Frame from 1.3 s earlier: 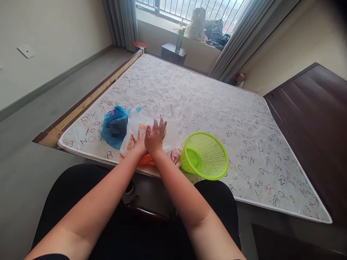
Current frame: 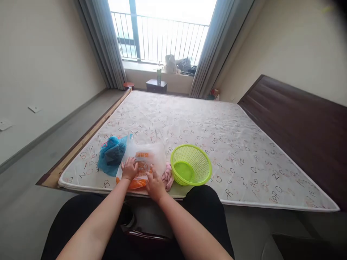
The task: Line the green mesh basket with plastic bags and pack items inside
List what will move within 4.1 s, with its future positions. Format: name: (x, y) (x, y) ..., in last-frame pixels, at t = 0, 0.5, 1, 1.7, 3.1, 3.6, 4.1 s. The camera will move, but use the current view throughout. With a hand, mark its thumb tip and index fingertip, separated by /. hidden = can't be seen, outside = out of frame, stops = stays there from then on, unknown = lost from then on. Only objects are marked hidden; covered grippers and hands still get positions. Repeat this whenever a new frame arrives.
white plastic bag with orange print: (143, 163) (140, 171) (139, 169) (143, 165) (143, 166) (143, 170) (139, 175)
left hand: (137, 164)/(137, 160) (139, 196)/(140, 196) (145, 194)/(146, 193) (150, 174)/(147, 181) (148, 191)/(150, 181) (130, 172)/(125, 167) (128, 172)/(126, 173)
right hand: (148, 183)/(146, 173) (160, 205)/(157, 197) (162, 199)/(161, 195) (160, 187)/(160, 180) (157, 184)/(157, 177) unknown

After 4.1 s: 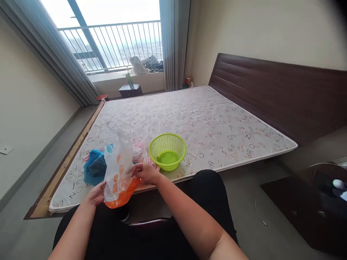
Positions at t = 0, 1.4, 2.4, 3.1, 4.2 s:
white plastic bag with orange print: (119, 175) (166, 138) (165, 146) (167, 146) (169, 150)
left hand: (110, 176)/(110, 177) (155, 153)/(153, 149) (155, 151)/(154, 154) (155, 143)/(155, 135) (159, 165)/(162, 165)
right hand: (136, 175)/(132, 175) (184, 139)/(184, 139) unknown

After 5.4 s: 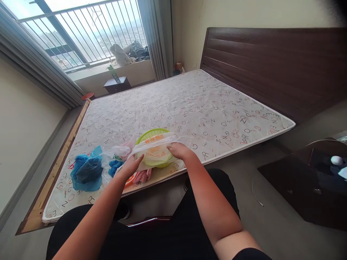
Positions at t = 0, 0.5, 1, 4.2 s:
white plastic bag with orange print: (155, 149) (155, 150) (160, 158) (159, 162)
green mesh basket: (155, 149) (155, 149) (155, 149) (161, 164)
left hand: (144, 154)/(143, 151) (140, 156)/(139, 151) (144, 156)/(140, 151) (170, 163)/(168, 160)
right hand: (166, 147)/(167, 145) (166, 143)/(169, 141) (170, 136)/(171, 135) (180, 156)/(173, 146)

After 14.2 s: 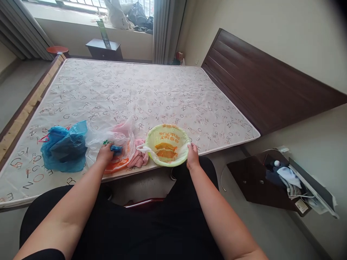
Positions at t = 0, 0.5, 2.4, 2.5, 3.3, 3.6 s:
small crumpled blue plastic bag: (113, 148) (109, 157) (123, 186) (124, 186) (134, 172) (163, 142)
left hand: (113, 151)/(113, 144) (112, 153)/(110, 152) (130, 170)/(136, 167) (131, 172)/(137, 170) (131, 165)/(139, 168) (138, 169)/(141, 172)
right hand: (189, 144)/(189, 143) (182, 150)/(189, 139) (117, 198)/(117, 180) (119, 193)/(118, 179) (137, 170)/(133, 168) (165, 138)/(164, 138)

